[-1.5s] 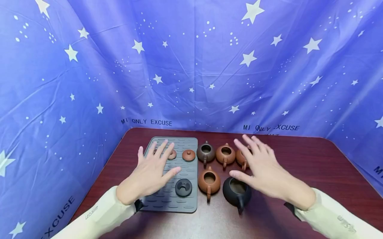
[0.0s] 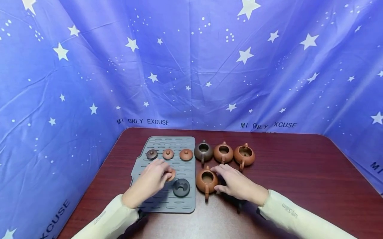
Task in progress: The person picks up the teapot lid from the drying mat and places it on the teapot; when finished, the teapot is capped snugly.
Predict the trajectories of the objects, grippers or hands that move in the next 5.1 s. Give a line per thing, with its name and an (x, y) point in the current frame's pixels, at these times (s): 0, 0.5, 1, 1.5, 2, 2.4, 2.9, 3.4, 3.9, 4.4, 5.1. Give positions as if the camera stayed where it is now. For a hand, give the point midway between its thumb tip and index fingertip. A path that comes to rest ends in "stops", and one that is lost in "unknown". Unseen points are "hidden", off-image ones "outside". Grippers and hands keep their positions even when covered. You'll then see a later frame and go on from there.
orange-brown clay teapot lid: (170, 175) (199, 170) (208, 178) stops
black teapot lid: (181, 188) (181, 188) (181, 188) (181, 188) (181, 188) (182, 188) (182, 188) (211, 183) (237, 186) stops
left hand: (172, 176) (202, 170) (212, 177) (203, 176) (188, 183) (186, 187) (185, 188) (214, 182) (239, 185) (242, 183) (232, 178)
right hand: (215, 180) (216, 180) (216, 180) (223, 177) (242, 182) (245, 189) (245, 189) unknown

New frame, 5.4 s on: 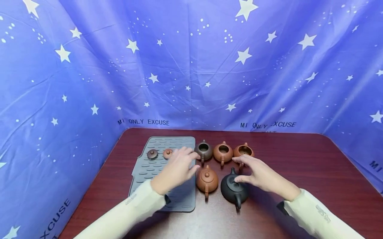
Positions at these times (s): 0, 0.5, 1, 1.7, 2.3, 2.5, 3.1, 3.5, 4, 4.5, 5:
dark brown teapot lid: (153, 154) (153, 154) (153, 154) (160, 152) (202, 146) stops
small terracotta teapot lid: (168, 154) (168, 154) (168, 154) (168, 154) (168, 154) (168, 154) (168, 154) (168, 154) (170, 154) (179, 148) (215, 145)
left hand: (202, 164) (164, 150) (156, 154) (162, 150) (203, 145) (206, 144) (196, 144) (177, 150) (171, 153) (181, 147) (217, 143)
right hand: (236, 171) (216, 154) (211, 151) (210, 149) (210, 149) (210, 149) (221, 145) (232, 148) (231, 151) stops

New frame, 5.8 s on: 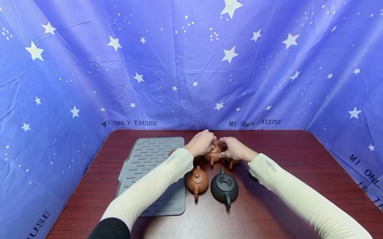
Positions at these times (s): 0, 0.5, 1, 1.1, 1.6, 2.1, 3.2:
orange-brown clay teapot lid: (174, 153) (174, 153) (174, 153) (174, 153) (175, 155) (175, 155) (234, 148)
left hand: (217, 147) (211, 143) (177, 150) (176, 152) (178, 155) (179, 153) (238, 146)
right hand: (220, 151) (223, 149) (239, 146) (240, 148) (241, 152) stops

